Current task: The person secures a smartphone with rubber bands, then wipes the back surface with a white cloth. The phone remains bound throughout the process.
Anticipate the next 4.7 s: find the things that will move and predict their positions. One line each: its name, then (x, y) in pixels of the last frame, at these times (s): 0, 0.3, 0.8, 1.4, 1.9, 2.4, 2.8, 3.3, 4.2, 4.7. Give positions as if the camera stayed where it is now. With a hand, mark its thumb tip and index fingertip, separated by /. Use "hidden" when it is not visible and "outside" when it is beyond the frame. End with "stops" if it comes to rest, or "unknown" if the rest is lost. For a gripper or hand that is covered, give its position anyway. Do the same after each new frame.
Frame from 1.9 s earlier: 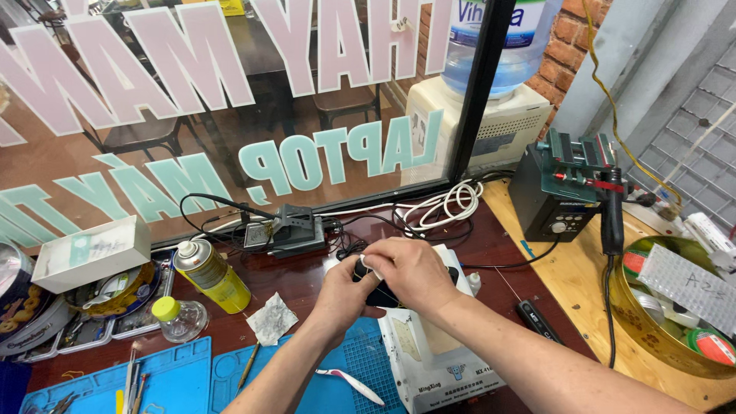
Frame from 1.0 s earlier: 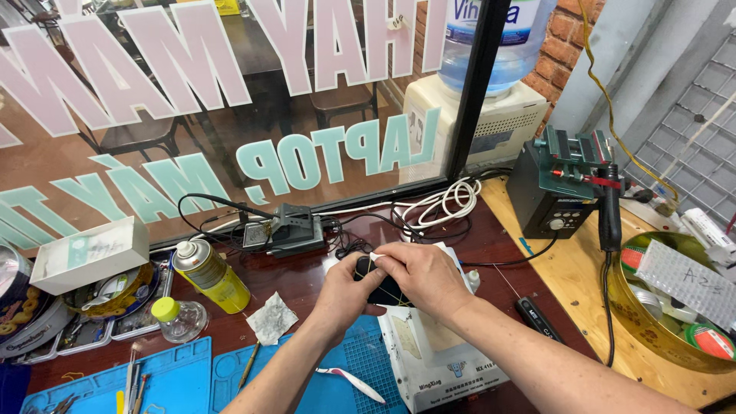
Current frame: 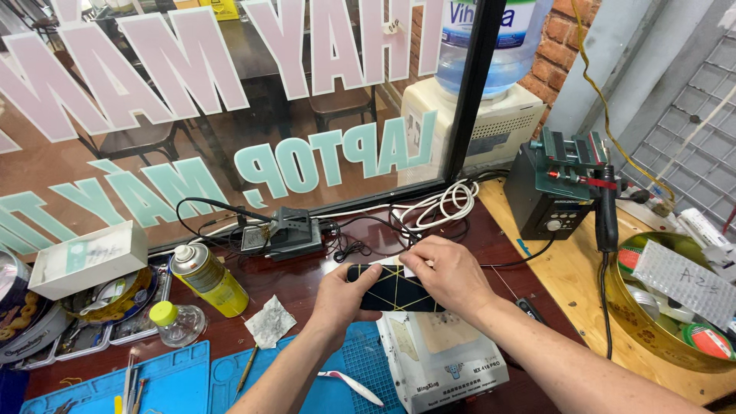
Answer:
black smartphone bound with yellow rubber bands: (396, 289) (397, 289) (397, 289) (396, 287) (399, 287) (402, 301) (398, 291) (392, 293) (390, 286) (389, 260)
small white cloth: (406, 265) (430, 268) (427, 272) (432, 268) (448, 259) (422, 236) (402, 227) (392, 244) (392, 249) (375, 268)
left hand: (377, 267)/(377, 276) (377, 267)/(377, 278) (375, 267)/(376, 278) (375, 275)/(377, 276) (373, 275)/(377, 277) (404, 289)/(421, 287) (400, 274)/(417, 266) (395, 270)/(410, 268) (392, 269)/(407, 264) (348, 225)/(397, 241)
right hand: (404, 259)/(406, 261) (426, 259)/(428, 260) (424, 259)/(425, 259) (433, 258)/(431, 259) (447, 251)/(439, 257) (429, 225)/(428, 230) (405, 230)/(403, 222) (396, 248)/(395, 241) (401, 248)/(400, 245) (383, 270)/(382, 265)

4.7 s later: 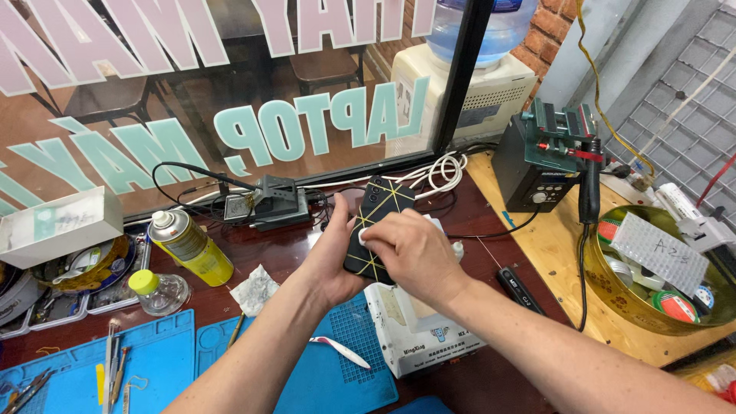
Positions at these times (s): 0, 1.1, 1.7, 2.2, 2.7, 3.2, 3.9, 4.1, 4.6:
black smartphone bound with yellow rubber bands: (377, 230) (370, 220) (372, 221) (382, 246) (379, 242) (383, 256) (383, 250) (381, 252) (386, 230)
small white cloth: (363, 237) (359, 239) (349, 251) (387, 215) (377, 221) (397, 213) (406, 198) (406, 202) (439, 176)
left hand: (336, 194)/(386, 211) (349, 201)/(380, 203) (356, 198)/(379, 203) (367, 212)/(401, 225) (368, 213)/(400, 228) (366, 216)/(404, 232) (365, 219)/(403, 233) (363, 219)/(401, 234) (367, 205)/(403, 213)
right hand: (372, 238)/(371, 233) (365, 240)/(364, 237) (358, 246)/(358, 242) (389, 202)/(387, 197) (387, 218)/(383, 208) (400, 202)/(394, 189) (409, 188)/(405, 189) (413, 192)/(411, 192) (435, 168)/(423, 183)

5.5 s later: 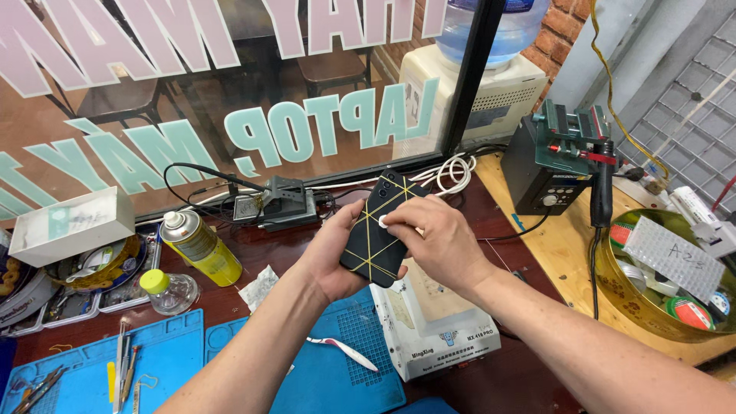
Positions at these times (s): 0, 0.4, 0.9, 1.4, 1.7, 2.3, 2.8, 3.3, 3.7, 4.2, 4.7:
black smartphone bound with yellow rubber bands: (383, 228) (380, 225) (368, 222) (375, 225) (382, 230) (384, 241) (361, 241) (356, 236) (359, 225) (359, 238) (365, 238)
small white cloth: (384, 221) (400, 196) (356, 226) (395, 196) (387, 192) (390, 185) (383, 180) (368, 228) (341, 249) (368, 239) (354, 257)
left hand: (362, 200)/(400, 208) (369, 207)/(389, 215) (364, 187)/(370, 223) (351, 175)/(398, 202) (355, 184)/(404, 202) (368, 196)/(423, 215) (336, 198)/(394, 212) (335, 195)/(379, 210) (338, 188)/(374, 205) (339, 198)/(375, 213) (346, 206)/(381, 220)
right hand: (399, 222)/(395, 216) (409, 200)/(404, 197) (370, 226)/(366, 220) (394, 198)/(391, 194) (389, 192)/(392, 188) (397, 172)/(395, 166) (389, 170)/(385, 170) (371, 219)/(371, 214) (357, 253)/(347, 242) (370, 244)/(368, 236) (369, 252)/(367, 247)

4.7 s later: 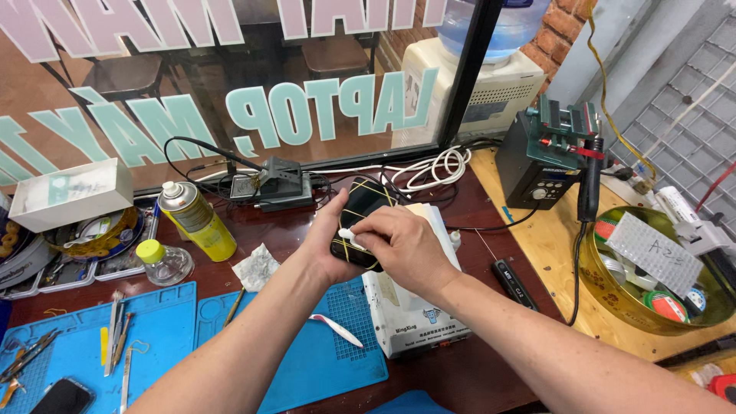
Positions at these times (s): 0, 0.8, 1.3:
black smartphone bound with yellow rubber bands: (362, 221) (345, 217) (330, 214)
small white cloth: (350, 237) (353, 233) (419, 222)
left hand: (345, 189)/(379, 204) (318, 197)/(351, 198) (300, 203)/(336, 197)
right hand: (365, 233)/(364, 228) (357, 235)/(357, 230) (432, 220)/(433, 215)

